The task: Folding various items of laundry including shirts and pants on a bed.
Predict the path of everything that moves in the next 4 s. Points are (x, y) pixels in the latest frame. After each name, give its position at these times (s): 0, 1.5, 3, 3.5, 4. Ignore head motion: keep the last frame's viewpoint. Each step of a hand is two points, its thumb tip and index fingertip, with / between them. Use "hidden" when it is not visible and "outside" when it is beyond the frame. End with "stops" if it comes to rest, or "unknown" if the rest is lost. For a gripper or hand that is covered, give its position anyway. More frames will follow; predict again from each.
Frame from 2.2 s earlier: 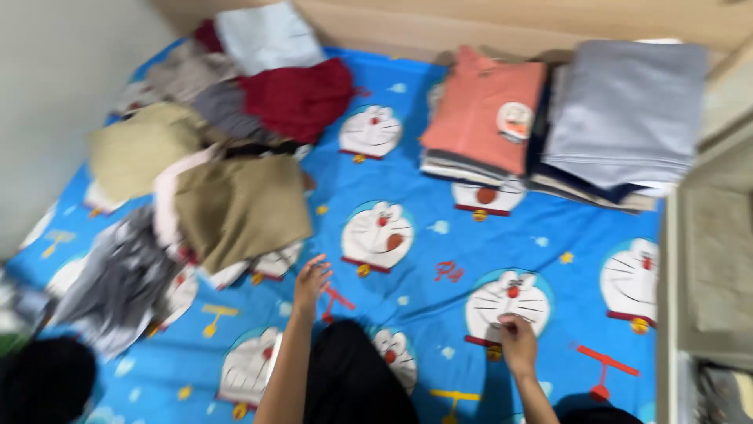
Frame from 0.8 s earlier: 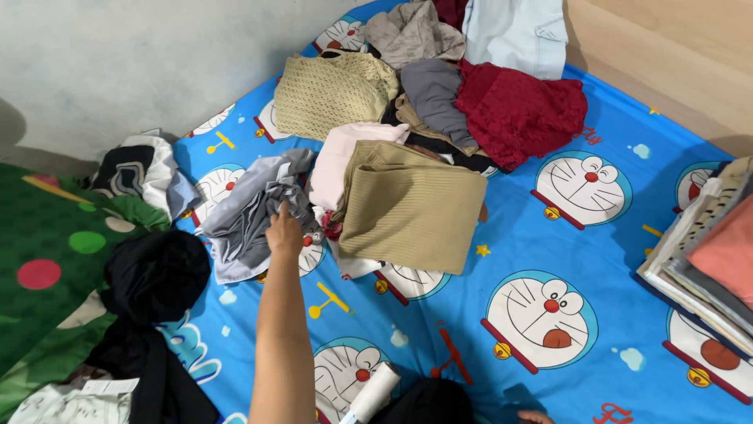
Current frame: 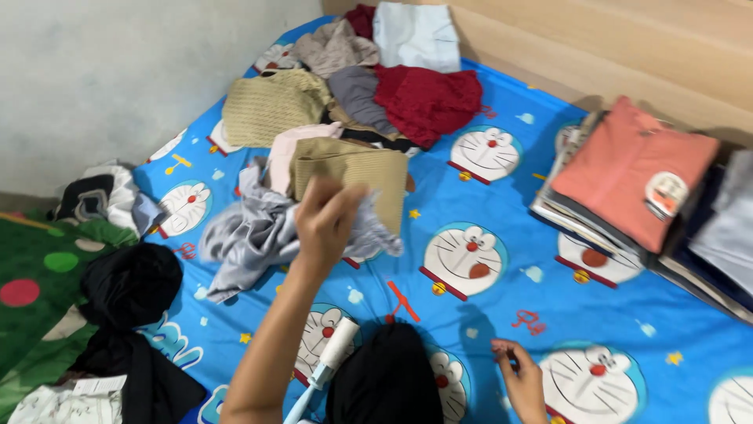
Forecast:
silver-gray satin pajama pants: (353, 230) outside (556, 324) (562, 341) hidden
left hand: (357, 201)/(362, 189) (727, 174)/(746, 161) (419, 218)/(427, 225) (431, 296)/(442, 282) unknown
right hand: (498, 352)/(494, 341) outside (579, 397)/(576, 384) (672, 390)/(664, 343) (620, 394)/(629, 357)

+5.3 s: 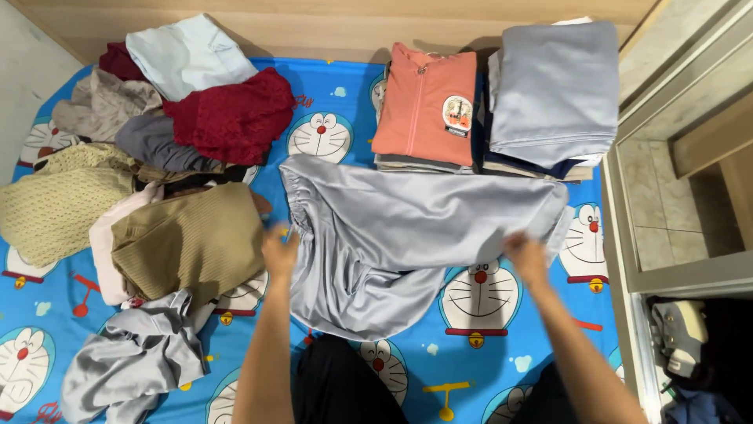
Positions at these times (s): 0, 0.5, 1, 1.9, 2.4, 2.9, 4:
silver-gray satin pajama pants: (400, 230) (399, 228) (423, 238) (428, 270) (425, 267) (422, 256) (421, 288)
left hand: (298, 233)/(282, 221) (272, 265)/(272, 263) (279, 265)/(261, 255) (251, 316)/(239, 314) (285, 220)/(287, 210) (313, 213)/(309, 189) (240, 305)/(244, 293)
right hand: (507, 246)/(510, 241) (451, 272)/(442, 262) (647, 259)/(633, 249) (628, 345)/(652, 346) (568, 225)/(568, 217) (554, 207)/(562, 198) (624, 337)/(635, 334)

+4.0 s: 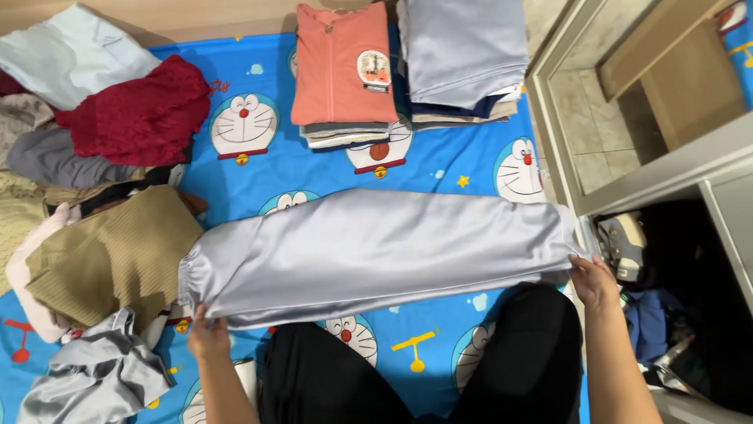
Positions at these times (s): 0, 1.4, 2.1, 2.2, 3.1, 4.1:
silver-gray satin pajama pants: (382, 256) (417, 222) (401, 252) (399, 255) (412, 240) (352, 194)
left hand: (202, 314)/(204, 301) (259, 279)/(250, 269) (215, 328)/(200, 329) (223, 324)/(214, 318) (183, 267)/(194, 268) (31, 252)/(44, 223)
right hand: (573, 258)/(583, 252) (642, 197)/(647, 202) (642, 215)/(636, 214) (643, 215)/(636, 214) (632, 222)/(623, 217) (643, 151)/(640, 146)

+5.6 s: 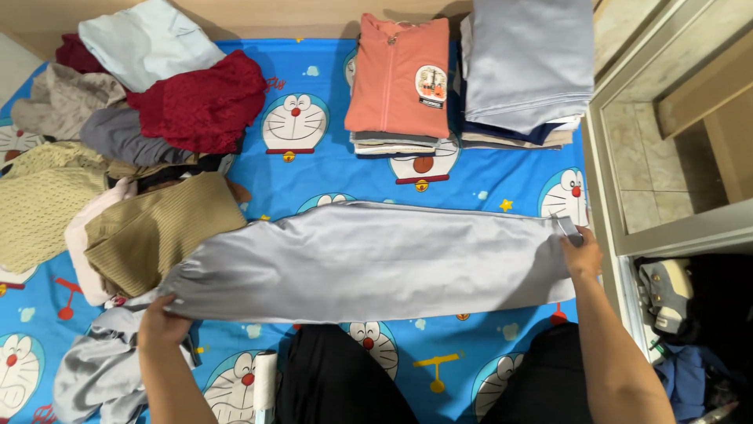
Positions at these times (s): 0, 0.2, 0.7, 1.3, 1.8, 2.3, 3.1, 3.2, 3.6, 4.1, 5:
silver-gray satin pajama pants: (382, 263) (385, 262) (428, 255) (424, 254) (440, 248) (456, 251) (455, 251) (455, 253) (467, 253) (426, 243) (452, 240)
left hand: (172, 292)/(180, 285) (187, 284)/(192, 280) (385, 304)/(389, 281) (352, 325)/(350, 298) (355, 310)/(359, 296) (376, 312)/(375, 293) (377, 298)/(367, 299) (377, 301)/(371, 303) (383, 306)/(379, 310) (340, 282)/(338, 290) (418, 276)/(405, 260)
right hand: (561, 238)/(579, 228) (573, 232)/(589, 228) (443, 238)/(432, 240) (417, 248)/(419, 246) (492, 230)/(501, 209) (550, 238)/(560, 221) (537, 235)/(549, 225) (512, 233)/(513, 221) (360, 234)/(381, 221) (345, 203)/(347, 198) (495, 221)/(502, 216)

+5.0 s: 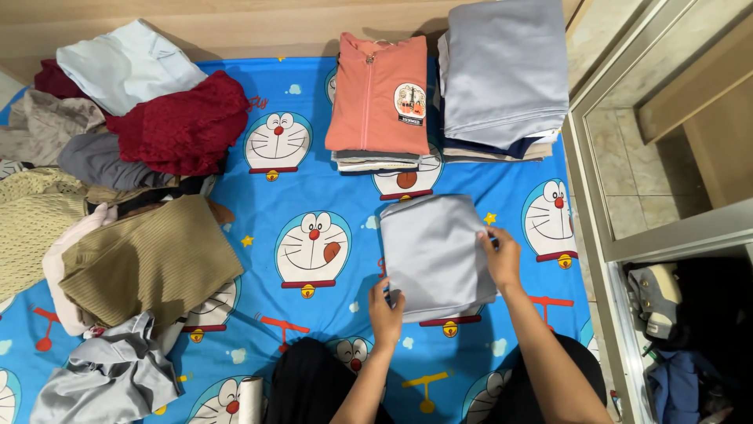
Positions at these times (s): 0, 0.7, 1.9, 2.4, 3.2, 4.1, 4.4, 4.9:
silver-gray satin pajama pants: (435, 257) (433, 256) (501, 43) (508, 28) (520, 47) stops
silver-gray satin pajama shirt: (108, 377) (108, 377) (108, 377) (108, 377) (108, 377) (81, 373) (159, 285) (347, 241)
left hand: (402, 293)/(389, 278) (406, 277)/(406, 275) (452, 100)/(436, 87) (449, 98)/(431, 83) (241, 344)/(237, 334) (118, 293)/(115, 294) (183, 224)/(189, 214) (332, 240)/(334, 223)
right hand: (478, 235)/(485, 230) (468, 257)/(481, 258) (534, 80)/(541, 73) (543, 84)/(571, 64) (420, 288)/(412, 276) (422, 267)/(417, 259) (384, 267)/(379, 245) (411, 194)/(401, 191)

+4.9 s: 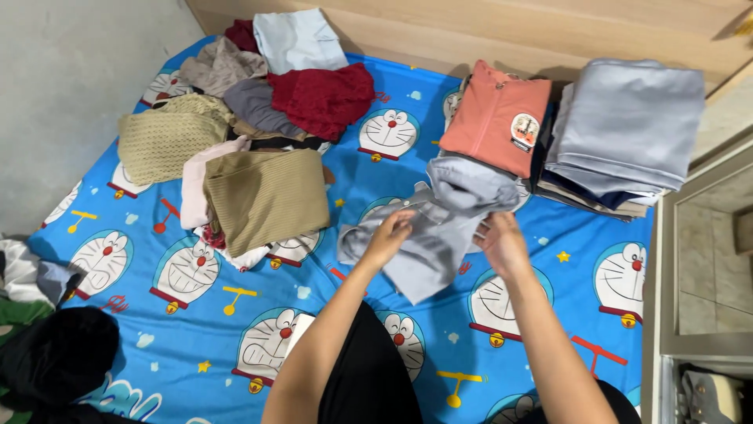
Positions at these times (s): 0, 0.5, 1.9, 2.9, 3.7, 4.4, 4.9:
silver-gray satin pajama shirt: (429, 226) (508, 255) (497, 292) (689, 233) (504, 255) (485, 249) (457, 275)
left hand: (411, 225)/(416, 212) (424, 228)/(433, 223) (390, 259)/(382, 261) (426, 96)/(431, 88) (490, 338)/(485, 304) (364, 278)/(370, 275) (290, 303)/(288, 299)
right hand: (492, 210)/(483, 204) (610, 209)/(589, 201) (601, 326)/(594, 329) outside (481, 367)/(472, 359) (594, 316)/(610, 320) (585, 364)/(589, 356)

